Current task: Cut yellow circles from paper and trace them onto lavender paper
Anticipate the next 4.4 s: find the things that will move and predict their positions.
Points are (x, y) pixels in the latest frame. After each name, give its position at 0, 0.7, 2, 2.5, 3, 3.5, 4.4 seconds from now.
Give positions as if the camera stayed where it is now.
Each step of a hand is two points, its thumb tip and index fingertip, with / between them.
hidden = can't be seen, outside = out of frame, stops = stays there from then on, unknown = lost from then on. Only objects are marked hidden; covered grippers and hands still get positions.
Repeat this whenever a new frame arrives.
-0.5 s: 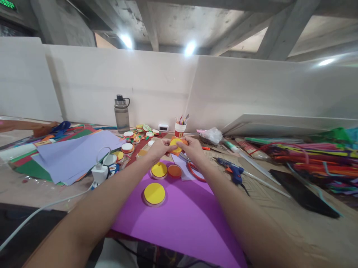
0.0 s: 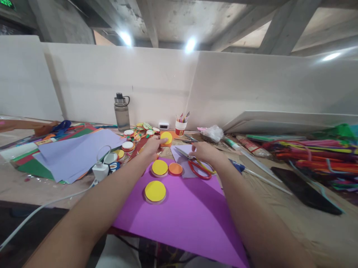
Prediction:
yellow circle stacked on orange paper: (166, 138) (163, 137) (174, 139) (163, 131) (159, 128) (161, 129) (161, 130)
red-handled scissors: (194, 162) (192, 154) (194, 136) (185, 135) (175, 145) stops
left hand: (171, 139)/(167, 139) (167, 138)/(163, 138) (179, 138)/(177, 137) (168, 128)/(165, 128) (162, 125)/(158, 127) (165, 127)/(162, 128) (166, 127)/(162, 127)
right hand: (191, 154)/(192, 154) (194, 158)/(192, 155) (179, 136)/(183, 133) (177, 140)/(180, 129) (169, 144)/(170, 141) (168, 143)/(168, 140) (169, 144)/(173, 146)

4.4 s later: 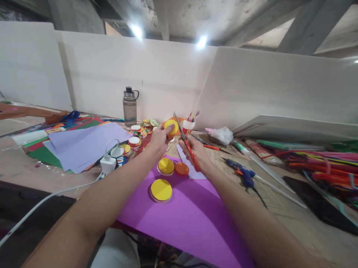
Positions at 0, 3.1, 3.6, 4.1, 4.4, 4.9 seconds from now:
yellow circle stacked on orange paper: (171, 127) (173, 133) (173, 136) (173, 139) (177, 141) (184, 148)
red-handled scissors: (186, 143) (195, 147) (196, 146) (198, 147) (199, 138) (189, 140)
left hand: (176, 124)/(172, 124) (180, 133)/(179, 130) (181, 136)/(179, 132) (179, 140)/(177, 138) (184, 144)/(181, 141) (186, 152)/(183, 151)
right hand: (178, 142)/(181, 144) (185, 144)/(189, 148) (188, 146)/(191, 150) (188, 147)/(194, 153) (189, 136)/(190, 137) (183, 147)/(183, 133)

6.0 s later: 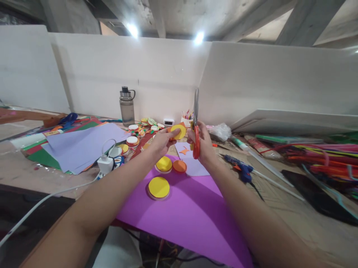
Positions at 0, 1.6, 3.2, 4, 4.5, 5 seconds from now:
yellow circle stacked on orange paper: (178, 132) (168, 124) (171, 127) (172, 128) (172, 129) (172, 131)
red-handled scissors: (196, 130) (184, 140) hidden hidden (191, 141) (193, 143)
left hand: (182, 128)/(179, 128) (172, 121)/(168, 122) (176, 123)/(173, 123) (176, 125)/(175, 125) (177, 127)/(174, 127) (177, 130)/(173, 130)
right hand: (188, 128)/(191, 123) (175, 139)/(175, 133) unknown

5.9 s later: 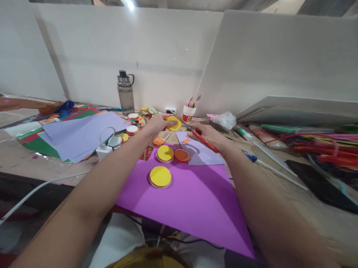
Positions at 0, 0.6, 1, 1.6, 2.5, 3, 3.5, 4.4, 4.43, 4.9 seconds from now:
yellow circle stacked on orange paper: (173, 123) (172, 126) (172, 127) (179, 135) (183, 122) (171, 111) stops
red-handled scissors: (195, 132) (195, 135) (194, 133) (187, 129) (201, 117) (190, 126) stops
left hand: (178, 122)/(176, 122) (178, 126)/(172, 126) (178, 128)/(172, 127) (182, 137)/(177, 135) (188, 120)/(184, 121) (177, 110)/(172, 110) (176, 109)/(173, 107) (177, 110)/(174, 109) stops
right hand: (187, 134)/(186, 132) (187, 136)/(189, 138) (185, 134)/(192, 137) (180, 134)/(181, 123) (188, 117)/(195, 113) (179, 124)/(180, 121) (179, 124)/(181, 127) (180, 126)/(182, 127) stops

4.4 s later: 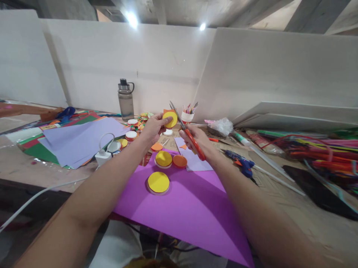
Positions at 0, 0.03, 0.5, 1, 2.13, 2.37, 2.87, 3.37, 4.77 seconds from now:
yellow circle stacked on orange paper: (169, 119) (169, 119) (168, 120) (170, 123) (171, 129) (172, 129) (176, 131) (182, 137) (157, 115)
red-handled scissors: (188, 133) (188, 133) (189, 133) (190, 134) (195, 139) (196, 138) (203, 124) (191, 132) (183, 137)
left hand: (174, 117)/(172, 116) (174, 117)/(172, 116) (174, 119)/(173, 117) (175, 122)/(173, 121) (175, 130)/(173, 128) (175, 130)/(173, 128) (178, 132)/(178, 131) (185, 139)/(182, 135) (160, 113)/(156, 115)
right hand: (178, 132)/(180, 133) (178, 132)/(180, 133) (180, 133)/(181, 135) (181, 135)/(184, 136) (188, 141)/(193, 143) (188, 140)/(190, 142) (192, 127)/(194, 119) (185, 137)/(185, 125) (172, 138)/(177, 139)

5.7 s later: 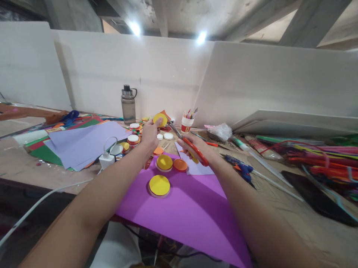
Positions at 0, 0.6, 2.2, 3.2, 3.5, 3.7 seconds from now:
yellow circle stacked on orange paper: (161, 120) (170, 124) (171, 126) (175, 130) stops
left hand: (164, 117)/(161, 119) (176, 121)/(171, 124) (177, 122)/(173, 124) (180, 128)/(176, 128) (179, 130)/(176, 129) (180, 131)/(177, 131)
right hand: (175, 140)/(181, 145) (177, 137)/(179, 138) (181, 137)/(184, 141) (184, 140)/(187, 141) stops

